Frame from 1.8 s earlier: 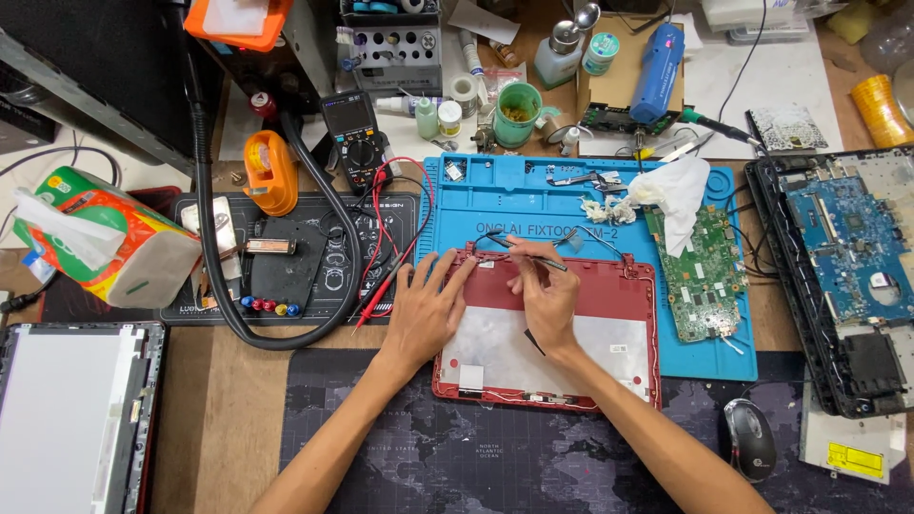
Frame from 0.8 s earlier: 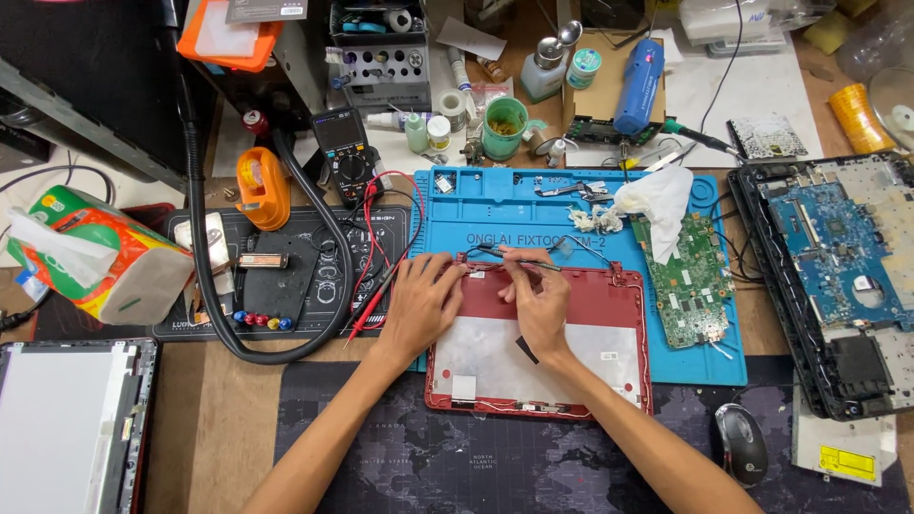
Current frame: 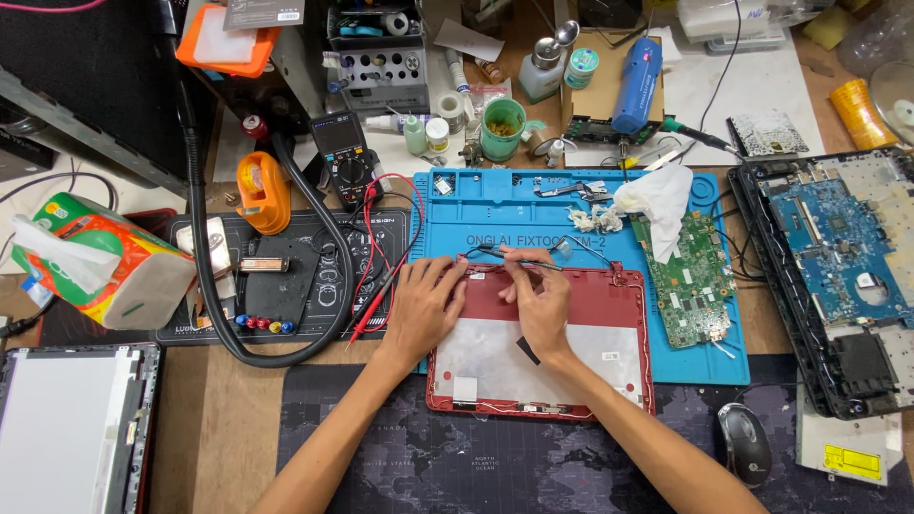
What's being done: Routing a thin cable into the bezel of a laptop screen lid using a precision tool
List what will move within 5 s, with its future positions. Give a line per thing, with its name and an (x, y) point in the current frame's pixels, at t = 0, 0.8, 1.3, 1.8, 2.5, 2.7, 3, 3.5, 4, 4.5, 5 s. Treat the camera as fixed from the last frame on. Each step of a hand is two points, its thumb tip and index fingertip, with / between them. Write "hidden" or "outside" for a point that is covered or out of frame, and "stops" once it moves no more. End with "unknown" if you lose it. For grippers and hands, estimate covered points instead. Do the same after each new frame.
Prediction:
metal tweezers: (521, 263) (521, 263) (523, 261) (525, 256) (538, 252) (547, 251) (556, 254) (540, 261) stops
left hand: (464, 282)/(465, 265) (463, 281)/(465, 265) (463, 283)/(466, 262) (462, 282)/(465, 261) (461, 282)/(465, 261) (460, 282)/(465, 262) (461, 295)/(461, 268) stops
right hand: (509, 258)/(504, 262) (511, 257)/(506, 262) (509, 258)/(504, 263) (512, 256)/(506, 257) (521, 255)/(522, 249) (528, 252)/(529, 244) (538, 260)/(537, 254) (526, 268)/(523, 264) stops

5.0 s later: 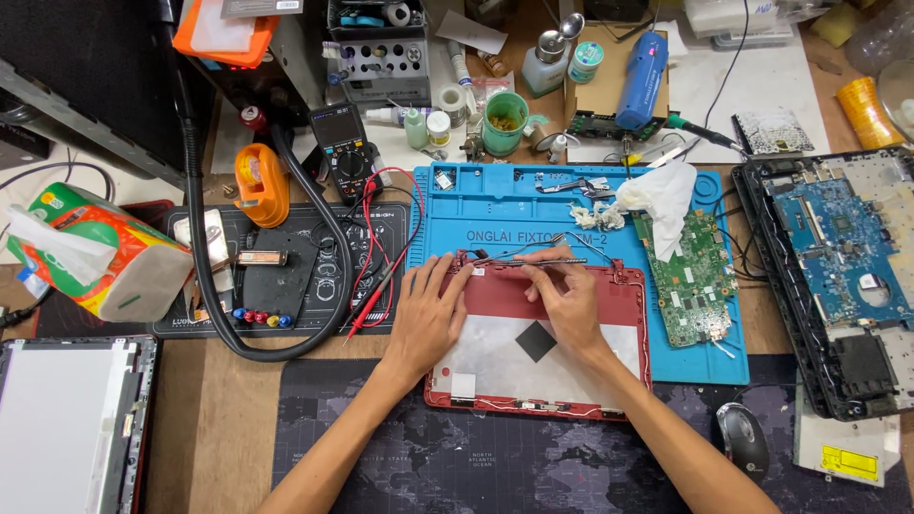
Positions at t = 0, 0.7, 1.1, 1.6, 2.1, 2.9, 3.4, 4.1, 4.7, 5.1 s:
metal tweezers: (541, 261) (545, 258) (545, 258) (544, 257) (555, 250) (519, 249) (519, 252) (528, 245) (534, 251) (532, 254)
right hand: (525, 265)/(522, 262) (530, 263)/(526, 257) (532, 263)/(530, 256) (531, 263)/(528, 256) (538, 256)/(536, 248) (500, 254)/(496, 248) (505, 253)/(501, 253) (514, 251)/(509, 246) (520, 257)/(515, 250) (519, 260)/(515, 253)

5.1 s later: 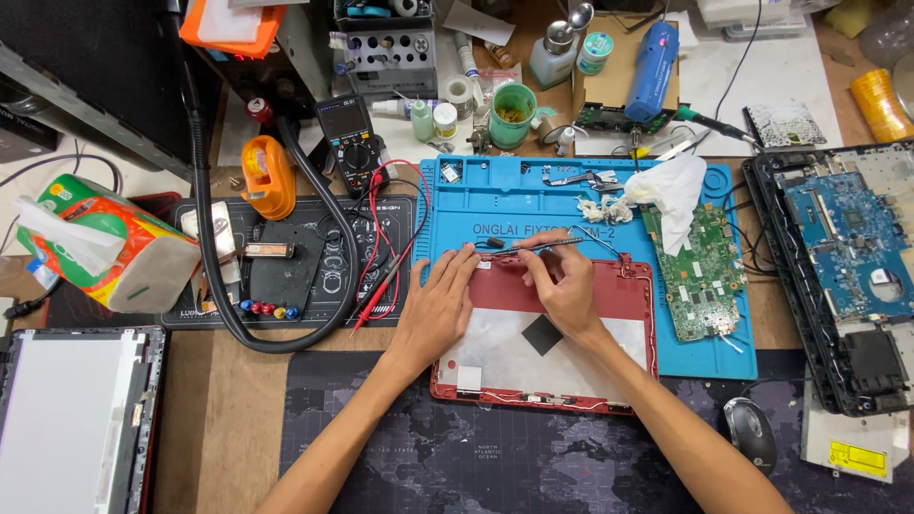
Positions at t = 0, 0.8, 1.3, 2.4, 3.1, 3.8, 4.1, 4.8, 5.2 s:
metal tweezers: (538, 247) (537, 246) (537, 249) (581, 243) (596, 256) stops
thin black cable: (501, 253) (501, 252) (503, 255) (518, 255) (527, 256) stops
left hand: (464, 290)/(479, 258) (464, 293)/(482, 262) (464, 293)/(485, 259) (475, 288)/(493, 261) (488, 286)/(494, 260) (487, 287)/(496, 263) (485, 286)/(490, 269) (487, 288)/(496, 262) (487, 290)/(503, 260)
right hand: (526, 252)/(521, 245) (523, 252)/(521, 246) (523, 255)/(520, 251) (566, 246)/(561, 240) (573, 258)/(569, 252) (580, 260)/(576, 261) stops

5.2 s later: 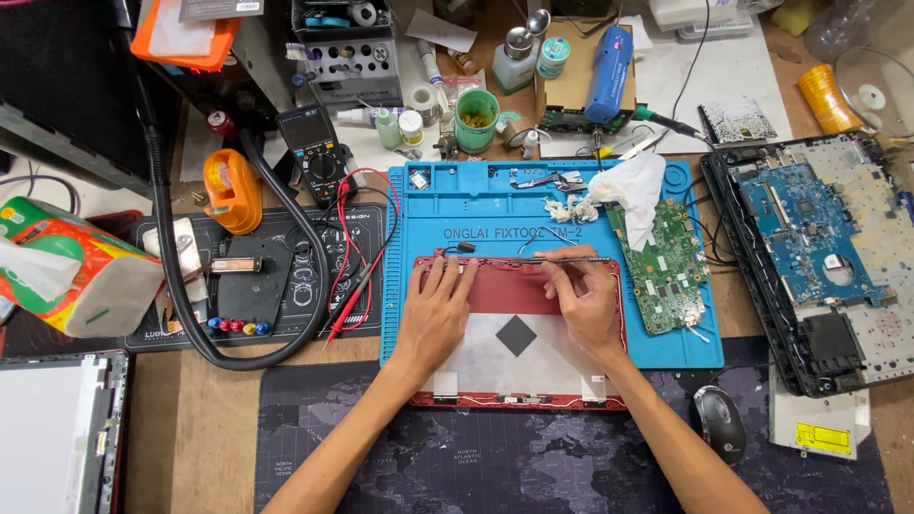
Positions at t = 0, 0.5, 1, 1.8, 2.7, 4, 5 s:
left hand: (461, 295)/(474, 264) (462, 293)/(476, 263) (463, 292)/(476, 262) (464, 294)/(479, 263) (464, 292)/(482, 261) (478, 296)/(489, 264) (483, 298)/(500, 267)

